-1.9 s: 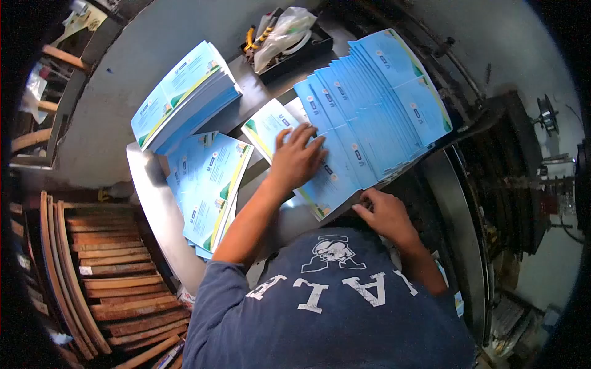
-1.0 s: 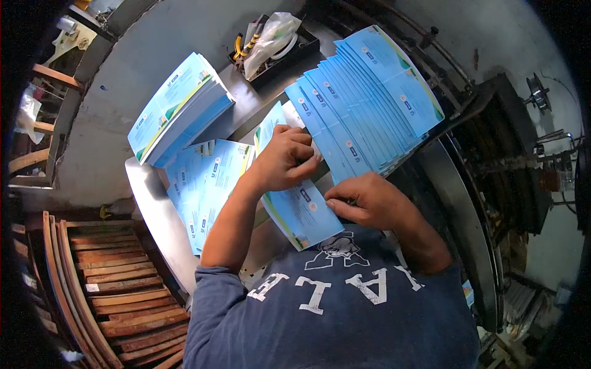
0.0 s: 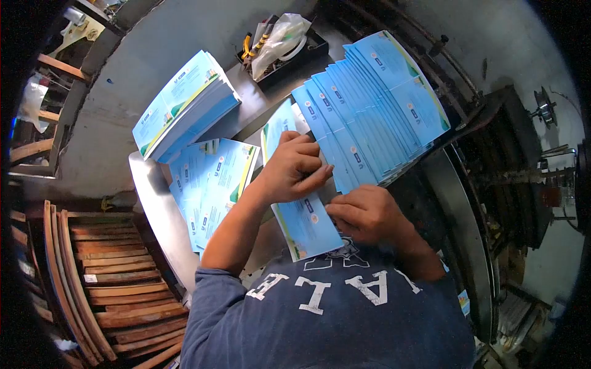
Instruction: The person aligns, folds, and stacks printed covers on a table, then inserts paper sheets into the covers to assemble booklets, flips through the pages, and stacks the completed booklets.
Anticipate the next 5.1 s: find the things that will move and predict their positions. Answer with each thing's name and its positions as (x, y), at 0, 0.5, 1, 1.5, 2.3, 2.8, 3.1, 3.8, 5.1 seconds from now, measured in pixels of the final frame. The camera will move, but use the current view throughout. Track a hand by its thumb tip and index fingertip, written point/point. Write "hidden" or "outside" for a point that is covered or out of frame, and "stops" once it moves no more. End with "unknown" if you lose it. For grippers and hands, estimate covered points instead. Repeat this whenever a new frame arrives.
blue printed booklet: (295, 184) (328, 204) (325, 227) (219, 201) stops
bundle of blue booklets: (371, 111) (371, 111) (371, 111) (371, 111) (363, 114) (365, 115) (377, 107) (303, 147) (304, 147)
left hand: (328, 169)/(309, 177) (337, 170)/(328, 174) (329, 198)/(319, 200) (210, 183)/(203, 174) (333, 130)/(333, 132) (346, 125)/(342, 124) (382, 102)/(374, 104) (318, 142)/(271, 125) (316, 140)/(258, 114)
right hand: (337, 215)/(333, 210) (343, 187)/(349, 172) (343, 196)/(343, 180) (414, 168)/(425, 144) (381, 98)/(406, 81) (387, 90)/(400, 89) (394, 89)/(403, 92) (330, 138)/(325, 143) (334, 133)/(324, 150)

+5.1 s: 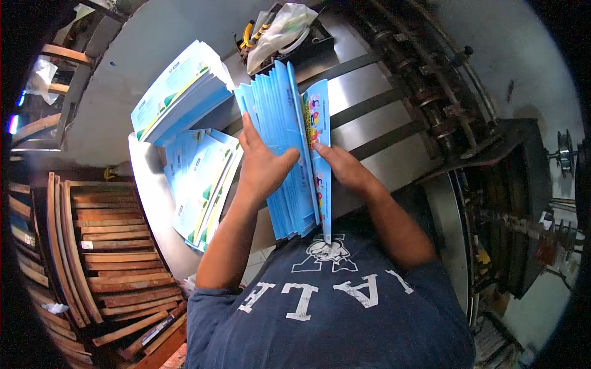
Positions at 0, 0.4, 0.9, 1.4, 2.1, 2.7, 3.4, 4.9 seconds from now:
bundle of blue booklets: (286, 152) (290, 154) (290, 151) (278, 153) (297, 183) (305, 207) (285, 213) (293, 205)
left hand: (295, 150)/(239, 117) (286, 150)/(237, 117) (284, 148)/(234, 119) (274, 150)/(232, 118) (288, 220)/(286, 162) (310, 238)/(293, 179) (200, 245)/(215, 206) (289, 193)/(270, 157)
right hand: (317, 144)/(308, 157) (314, 144)/(313, 151) (316, 133)/(315, 121) (291, 130)/(303, 105) (389, 149)/(389, 134) (346, 147)/(317, 161) (373, 172)/(348, 137) (349, 190)/(349, 181)

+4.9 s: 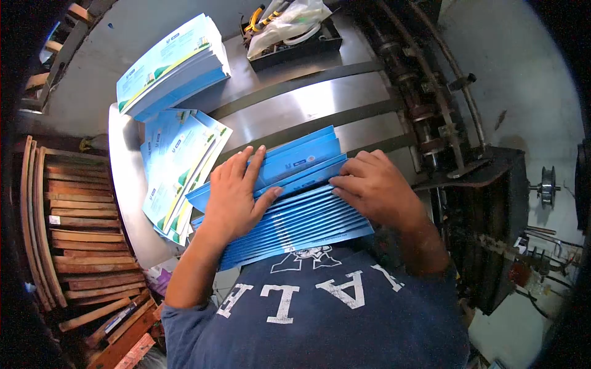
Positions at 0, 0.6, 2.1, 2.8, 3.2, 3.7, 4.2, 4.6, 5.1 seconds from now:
left hand: (276, 189)/(261, 149) (277, 193)/(261, 152) (278, 199)/(265, 152) (281, 205)/(279, 168) (283, 205)/(279, 169) unknown
right hand: (340, 194)/(341, 185) (342, 187)/(338, 184) (343, 189)/(333, 186) (332, 165)/(334, 157) (329, 169)/(327, 162) (329, 176)/(319, 166) (344, 125)/(341, 110) (328, 149)/(325, 141) (319, 152)/(323, 149)

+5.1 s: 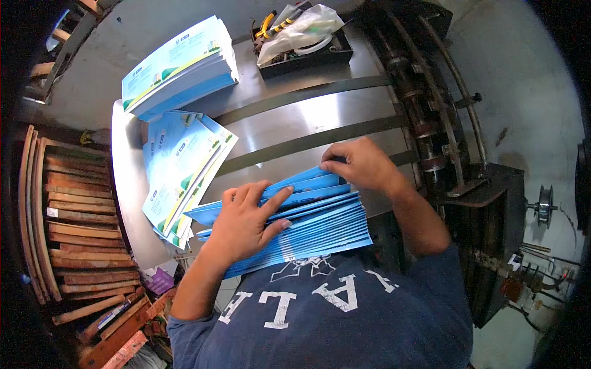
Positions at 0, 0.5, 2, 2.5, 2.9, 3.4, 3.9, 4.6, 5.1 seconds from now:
bundle of blue booklets: (282, 221) (282, 225) (291, 215) (291, 219) (291, 221) (292, 221) (295, 222) (296, 214) (294, 217)
blue printed booklet: (291, 183) (291, 188) (348, 113) (342, 120) hidden hidden hidden hidden hidden
blue printed booklet: hidden hidden hidden (289, 179) (331, 123) (341, 122) stops
blue printed booklet: hidden hidden hidden hidden hidden (298, 199) (303, 193) (336, 114) (322, 136)
left hand: (286, 223)/(289, 190) (284, 223)/(289, 192) (294, 241)/(284, 184) (293, 245)/(284, 188) (290, 232)/(282, 185) (294, 236)/(280, 183) (292, 240)/(279, 178) (290, 235)/(282, 183) (291, 236)/(286, 186)
right hand: (326, 167)/(329, 164) (324, 181)/(317, 178) (417, 116)/(417, 115) (332, 164)/(324, 154) (385, 117)/(380, 105) (349, 192)/(350, 186) (365, 171)/(362, 165) (392, 126)/(394, 125) (356, 195)/(350, 178)

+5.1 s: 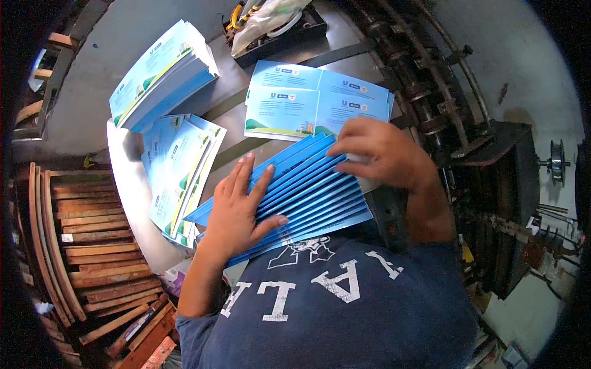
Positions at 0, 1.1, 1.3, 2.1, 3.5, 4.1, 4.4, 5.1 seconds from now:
bundle of blue booklets: (284, 198) (277, 199) (282, 198) (287, 201) (232, 222) (236, 218) (248, 213) (265, 218)
blue printed booklet: (295, 177) (358, 85) (317, 67) (336, 81) stops
left hand: (284, 219)/(271, 168) (289, 237)/(272, 175) (289, 240)/(275, 177) (288, 242)/(280, 184) (244, 222)/(242, 206) (247, 223)/(250, 215) (202, 236)/(200, 223) (224, 264)/(192, 206)
right hand: (343, 166)/(334, 148) (465, 96)/(461, 88) (391, 73)/(387, 73) (319, 152)/(306, 146) (290, 226)/(270, 173) (316, 209)/(307, 191) (316, 207)/(311, 191) (327, 212)/(334, 172)

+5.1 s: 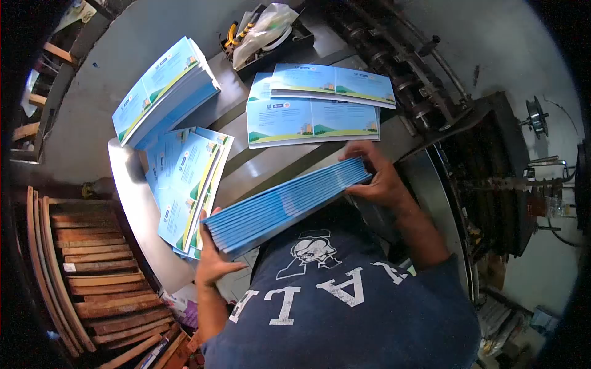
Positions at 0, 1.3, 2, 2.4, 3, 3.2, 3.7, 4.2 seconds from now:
bundle of blue booklets: (286, 205) (325, 301) outside (347, 356) (350, 358) (340, 355) (344, 344) (358, 341)
left hand: (248, 263)/(208, 209) (246, 283)/(231, 273) (373, 360)/(382, 348) (349, 347)/(356, 337) (345, 352)/(346, 343) (349, 349)/(350, 340) (366, 339)/(373, 330) (370, 347)/(375, 345)
right hand: (345, 189)/(345, 151) (367, 314)/(395, 309) outside outside/(345, 368) outside/(354, 366) (330, 366)/(332, 363) (324, 353)/(320, 349) (334, 336)/(333, 331)

